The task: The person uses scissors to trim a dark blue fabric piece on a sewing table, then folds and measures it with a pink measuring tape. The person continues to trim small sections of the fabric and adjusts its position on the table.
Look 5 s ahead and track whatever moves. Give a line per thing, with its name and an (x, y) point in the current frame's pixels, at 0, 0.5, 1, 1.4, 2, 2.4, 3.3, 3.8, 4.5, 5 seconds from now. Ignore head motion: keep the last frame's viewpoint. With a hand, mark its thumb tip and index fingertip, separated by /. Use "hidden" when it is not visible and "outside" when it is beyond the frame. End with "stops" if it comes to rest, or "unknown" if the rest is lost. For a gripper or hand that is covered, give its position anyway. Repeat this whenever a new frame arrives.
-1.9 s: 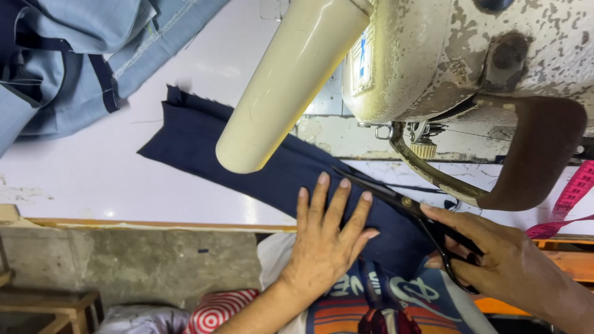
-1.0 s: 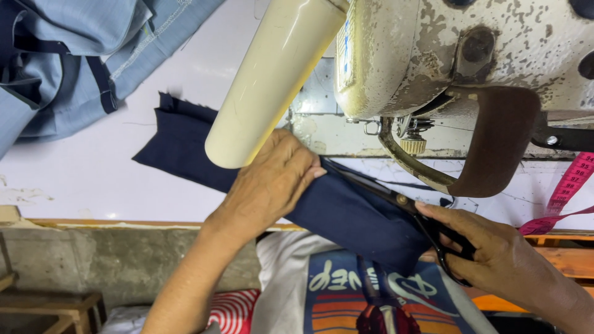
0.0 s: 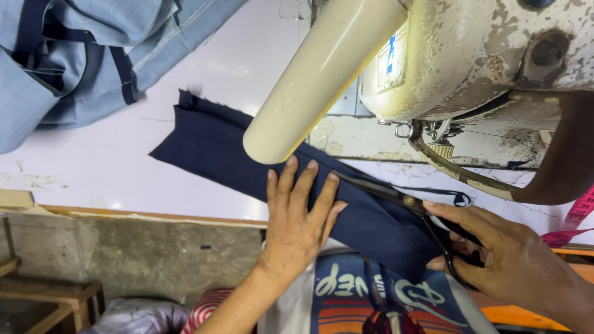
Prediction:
black tailor's scissors: (410, 202) (410, 201) (402, 197) (396, 195) (385, 186) (392, 186) (391, 189) (397, 195) (378, 188) (376, 189)
dark blue fabric piece: (299, 176) (301, 177) (308, 183) (318, 189) (327, 185) (328, 187) (327, 193) (328, 195) (328, 201) (328, 201)
left hand: (345, 201)/(334, 177) (350, 204)/(338, 178) (361, 212)/(349, 186) (375, 222)/(364, 196) (384, 229)/(374, 204) (384, 234)/(377, 206) (266, 141)/(254, 147) (301, 163)/(280, 146) (322, 189)/(284, 160) (321, 188)/(283, 161)
right hand: (442, 264)/(426, 206) (449, 257)/(426, 207) (451, 253)/(421, 204) (419, 258)/(411, 198) (408, 249)/(400, 189) (420, 247)/(407, 193) (419, 249)/(406, 195) (421, 259)/(413, 201) (401, 248)/(391, 190) (400, 250)/(392, 191)

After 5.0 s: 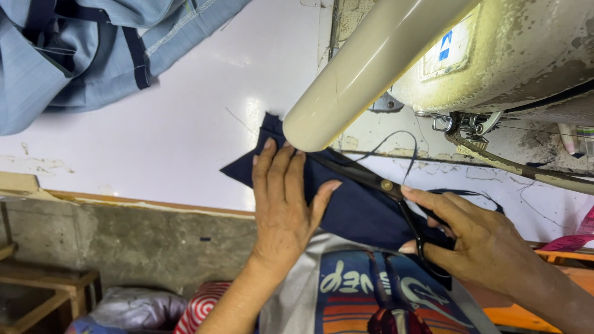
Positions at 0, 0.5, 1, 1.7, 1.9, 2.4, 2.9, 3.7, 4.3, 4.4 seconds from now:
black tailor's scissors: (390, 187) (381, 181) (370, 174) (347, 159) (344, 157) (345, 161) (377, 176) (407, 173) (434, 185) (439, 187)
dark blue fabric piece: (345, 197) (344, 198) (341, 197) (335, 195) (334, 195) (332, 195) (336, 194) (372, 197) (401, 195) (398, 195)
left hand: (339, 183)/(301, 154) (339, 184)/(303, 155) (338, 184)/(302, 155) (337, 185)/(300, 154) (336, 184)/(299, 154) (335, 184)/(298, 154) (291, 158)/(267, 124) (326, 144)/(303, 118) (361, 119)/(356, 111) (358, 117)/(354, 111)
right hand: (413, 249)/(406, 189) (400, 246)/(396, 184) (394, 241)/(384, 179) (369, 226)/(361, 164) (368, 220)/(360, 165) (366, 213)/(359, 170) (381, 233)/(381, 173) (407, 231)/(431, 178) (436, 241)/(457, 188) (447, 240)/(462, 190)

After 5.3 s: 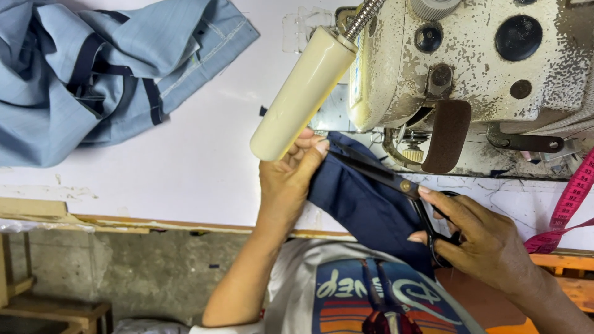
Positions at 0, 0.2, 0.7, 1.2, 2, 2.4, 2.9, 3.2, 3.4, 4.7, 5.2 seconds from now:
black tailor's scissors: (407, 187) (406, 186) (415, 180) (410, 181) (408, 182) (409, 182) (462, 162) (466, 158) stops
dark blue fabric piece: (362, 199) (361, 199) (362, 200) (367, 202) (368, 203) (370, 203) (336, 190) (328, 193) (323, 192) (316, 183) (317, 182)
left hand: (324, 147)/(313, 136) (323, 150)/(317, 136) (324, 149)/(317, 145) (330, 156)/(318, 143) (334, 159)/(320, 147) (337, 159)/(320, 149) (289, 148)/(269, 122) (280, 150)/(267, 115) (271, 148)/(257, 113) (308, 162)/(310, 151) (314, 147)/(285, 106)
right hand: (419, 237)/(425, 188) (417, 240)/(424, 190) (420, 228)/(434, 184) (423, 224)/(427, 183) (421, 232)/(424, 185) (423, 225)/(425, 185) (464, 199)/(472, 165) (451, 199)/(448, 172) (372, 244)/(390, 200) (359, 196)/(364, 191) (378, 194)/(369, 182)

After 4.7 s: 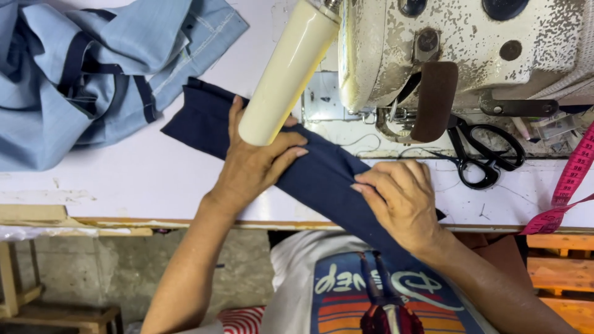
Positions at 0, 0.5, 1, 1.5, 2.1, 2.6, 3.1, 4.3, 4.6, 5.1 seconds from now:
dark blue fabric piece: (311, 172) (312, 170) (303, 168) (296, 182) (279, 197) (300, 243) (319, 246) (343, 252) stops
left hand: (302, 150)/(303, 139) (307, 135)/(276, 94) (231, 96)/(214, 89) (211, 95)/(173, 81) (223, 126)/(204, 117) (277, 192)/(278, 182) (293, 214)/(311, 189) (318, 239)/(314, 206) (331, 242)/(324, 213) (339, 249)/(336, 217)
right hand: (355, 182)/(359, 177) (374, 180)/(365, 169) (415, 237)/(405, 215) (414, 301)/(391, 281) (339, 293)/(316, 271) (308, 217)/(297, 208) (329, 202)/(339, 194) (362, 199)/(366, 194) (364, 204)/(375, 203) (367, 208)/(378, 203)

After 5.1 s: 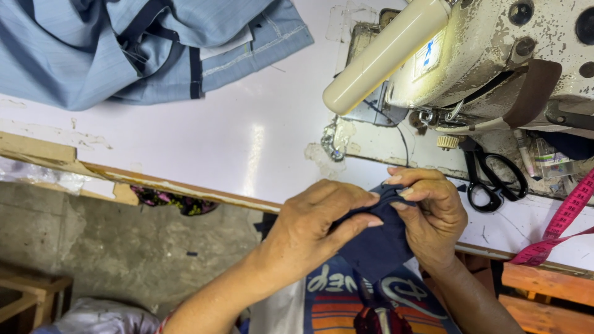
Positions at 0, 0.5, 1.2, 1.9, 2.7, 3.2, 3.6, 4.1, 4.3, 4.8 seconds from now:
dark blue fabric piece: (376, 237) (376, 235) (374, 234) (379, 230) (378, 229) (380, 226) (380, 226) (384, 232) (384, 235) (352, 201)
left hand: (377, 226)/(378, 197) (368, 212)/(368, 198) (365, 212)/(358, 193) (363, 207)/(369, 184) (371, 213)/(368, 178) (371, 215)/(357, 194) (367, 200)/(354, 198) (367, 203)/(367, 191) (384, 216)/(372, 194) (315, 163)/(313, 159)
right hand: (397, 199)/(409, 196) (391, 202)/(407, 202) (388, 198)/(402, 195) (380, 203)/(377, 182) (388, 194)/(390, 183) (397, 191)/(398, 180) (391, 198)/(396, 186) (389, 203)/(394, 196) (394, 205)/(391, 201) (380, 243)/(393, 218)

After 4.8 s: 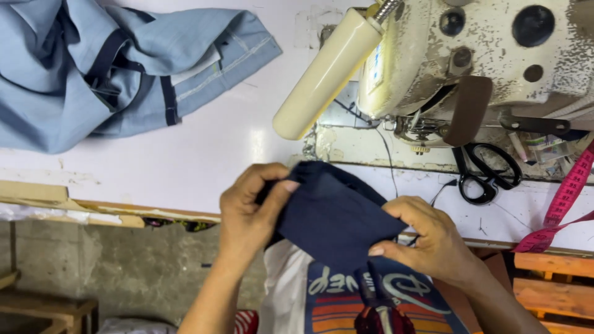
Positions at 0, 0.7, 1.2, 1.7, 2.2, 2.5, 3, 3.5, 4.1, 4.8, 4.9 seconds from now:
black tailor's scissors: (466, 155) (466, 155) (466, 155) (466, 155) (467, 155) (467, 165) (431, 220) (425, 208) (422, 209) (437, 167) (437, 167)
dark blue fabric piece: (336, 213) (326, 203) (302, 192) (302, 187) (300, 180) (298, 190) (298, 185) (295, 183) (297, 180) (293, 194) (301, 191)
left hand: (292, 182)/(290, 177) (262, 182)/(255, 175) (242, 166)/(235, 165) (375, 192)/(372, 175) (367, 175)/(362, 170) (362, 185)/(360, 177) (362, 178)/(360, 172) (358, 173)/(356, 166) (359, 171)/(356, 164) (249, 205)/(221, 190) (254, 202)/(237, 193)
right hand: (372, 251)/(382, 224) (397, 209)/(404, 183) (380, 190)/(380, 179) (378, 190)/(372, 182) (479, 187)/(472, 162) (483, 199)/(483, 186) (438, 286)/(446, 225) (449, 265)/(440, 213) (448, 265)/(436, 216) (462, 209)/(438, 182) (368, 233)/(354, 205)

